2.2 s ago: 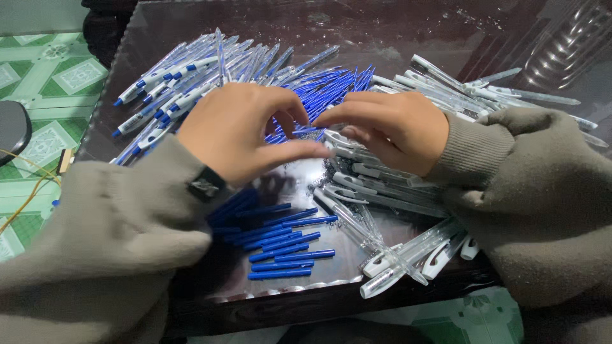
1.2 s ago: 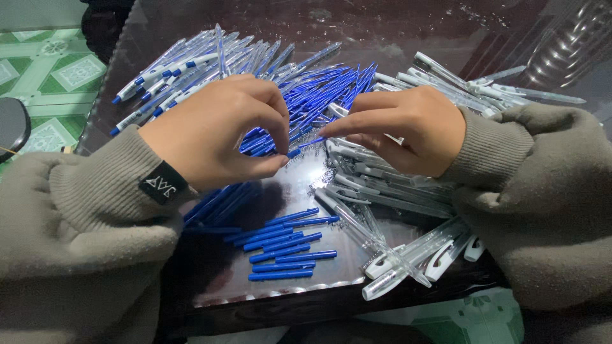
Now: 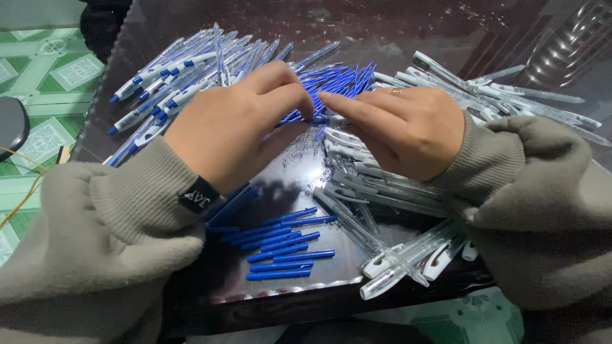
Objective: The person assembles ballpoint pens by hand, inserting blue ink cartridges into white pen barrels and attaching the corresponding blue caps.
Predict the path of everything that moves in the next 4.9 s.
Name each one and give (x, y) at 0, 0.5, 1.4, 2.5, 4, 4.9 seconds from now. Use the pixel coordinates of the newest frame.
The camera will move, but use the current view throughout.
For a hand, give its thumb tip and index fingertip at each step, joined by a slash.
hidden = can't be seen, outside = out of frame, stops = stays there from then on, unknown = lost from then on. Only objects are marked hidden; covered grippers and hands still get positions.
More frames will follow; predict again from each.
white and clear pen barrel: (338, 119) (342, 108) (338, 118) (185, 62) hidden hidden
white and clear pen barrel: hidden hidden hidden (437, 66) (412, 43) (370, 115)
left hand: (307, 126)/(304, 114) (297, 107)/(311, 100) (340, 126)/(282, 132) (180, 54)/(152, 78) (282, 152)/(268, 140) (288, 153)/(277, 137)
right hand: (349, 125)/(327, 98) (350, 114)/(337, 94) (343, 123)/(338, 105) (432, 68)/(437, 50) (415, 51)/(412, 41) (356, 125)/(361, 114)

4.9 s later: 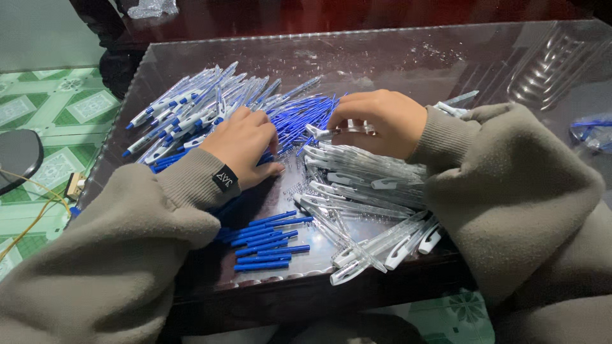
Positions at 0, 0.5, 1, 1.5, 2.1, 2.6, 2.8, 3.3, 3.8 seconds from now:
white and clear pen barrel: (342, 132) (333, 143) (332, 137) (331, 142) (331, 143) (331, 142) (331, 139) (330, 135) (340, 89)
left hand: (279, 167)/(269, 154) (280, 146)/(272, 145) (284, 136)/(285, 132) (277, 146)/(278, 137) (275, 145)/(274, 144) (280, 142)/(283, 144) (280, 138)/(283, 140) (295, 139)/(292, 145) (289, 164)/(269, 156)
right hand: (332, 140)/(335, 132) (320, 152)/(322, 143) (322, 143)/(323, 136) (321, 148)/(323, 140) (322, 149)/(322, 142) (320, 148)/(322, 142) (322, 147)/(323, 141) (318, 142)/(321, 136) (340, 94)/(338, 89)

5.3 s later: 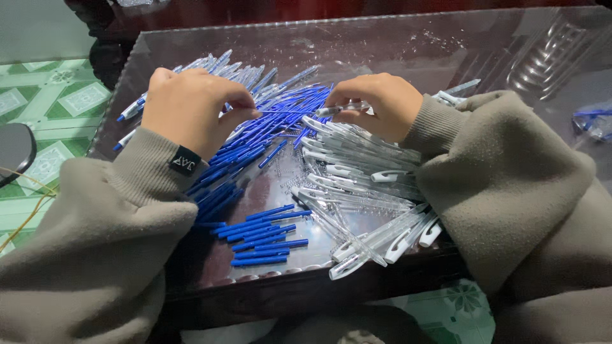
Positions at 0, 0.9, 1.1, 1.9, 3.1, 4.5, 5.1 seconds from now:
white and clear pen barrel: (344, 109) (318, 121) (323, 121) (316, 131) (319, 121) (323, 118) (318, 127)
blue ink cartridge: (282, 112) (280, 120) (290, 118) (286, 134) (286, 119) hidden hidden
blue tubular pen cap: hidden hidden hidden (257, 156) (258, 95) (286, 120) (295, 129)
left hand: (247, 109)/(246, 109) (281, 137)/(263, 119) (252, 165)/(237, 151) (259, 164)/(244, 160) (264, 98)/(271, 66) (285, 124)/(284, 126) (294, 133)/(285, 129)
right hand: (332, 116)/(329, 108) (310, 121)/(287, 116) (318, 119)/(295, 115) (320, 133)/(300, 132) (322, 119)/(299, 114) (316, 117)/(302, 107) (315, 128)/(303, 113)

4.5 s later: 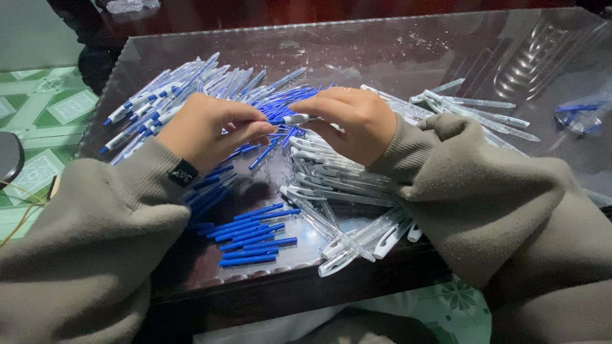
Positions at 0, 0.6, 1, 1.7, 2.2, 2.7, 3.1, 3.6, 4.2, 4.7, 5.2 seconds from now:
white and clear pen barrel: (306, 118) (302, 127) (263, 78) (191, 68) (198, 64) stops
blue tubular pen cap: (272, 121) (281, 130) hidden hidden hidden hidden hidden hidden hidden hidden hidden
white and clear pen barrel: hidden hidden hidden hidden (395, 92) (357, 71) (315, 108) (315, 108) (311, 120) (309, 126) (303, 130)
blue ink cartridge: hidden hidden (216, 187) (216, 187) (216, 187) (225, 182) (237, 159) hidden hidden hidden (239, 122)
left hand: (270, 126)/(269, 128) (280, 134)/(270, 130) (231, 85)/(223, 73) (169, 92)/(153, 92) (217, 137)/(209, 131) (231, 178)/(226, 177) (251, 163)/(243, 158) (272, 181)/(267, 170) (268, 163)/(268, 155) (268, 147)/(261, 138) (267, 130)/(261, 124)
right hand: (301, 118)/(286, 109) (301, 129)/(287, 115) (309, 112)/(299, 60) (379, 104)/(385, 90) (384, 106)/(389, 99) (366, 74)/(363, 75) (330, 110)/(323, 105) (329, 111)/(323, 104) (323, 123)/(323, 115) (321, 126)/(318, 118) (313, 134)/(313, 125)

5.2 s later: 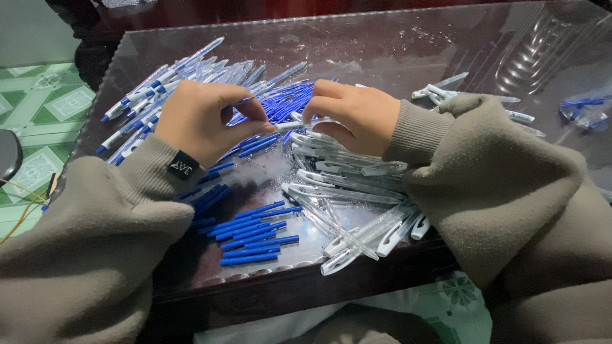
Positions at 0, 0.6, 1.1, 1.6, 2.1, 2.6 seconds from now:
white and clear pen barrel: (302, 124) (297, 109) (299, 95) (299, 102) (294, 105) hidden
blue ink cartridge: (237, 117) (205, 76) (236, 98) (261, 106) (261, 108) hidden
left hand: (265, 124)/(260, 118) (271, 99)/(257, 92) (270, 100)/(249, 66) (273, 123)/(244, 104) (284, 126)/(248, 102) (330, 187)/(315, 71)
right hand: (313, 128)/(312, 119) (309, 110)/(303, 111) (314, 97)/(307, 95) (313, 101)/(302, 97) (311, 103)/(300, 98) (299, 136)/(293, 130)

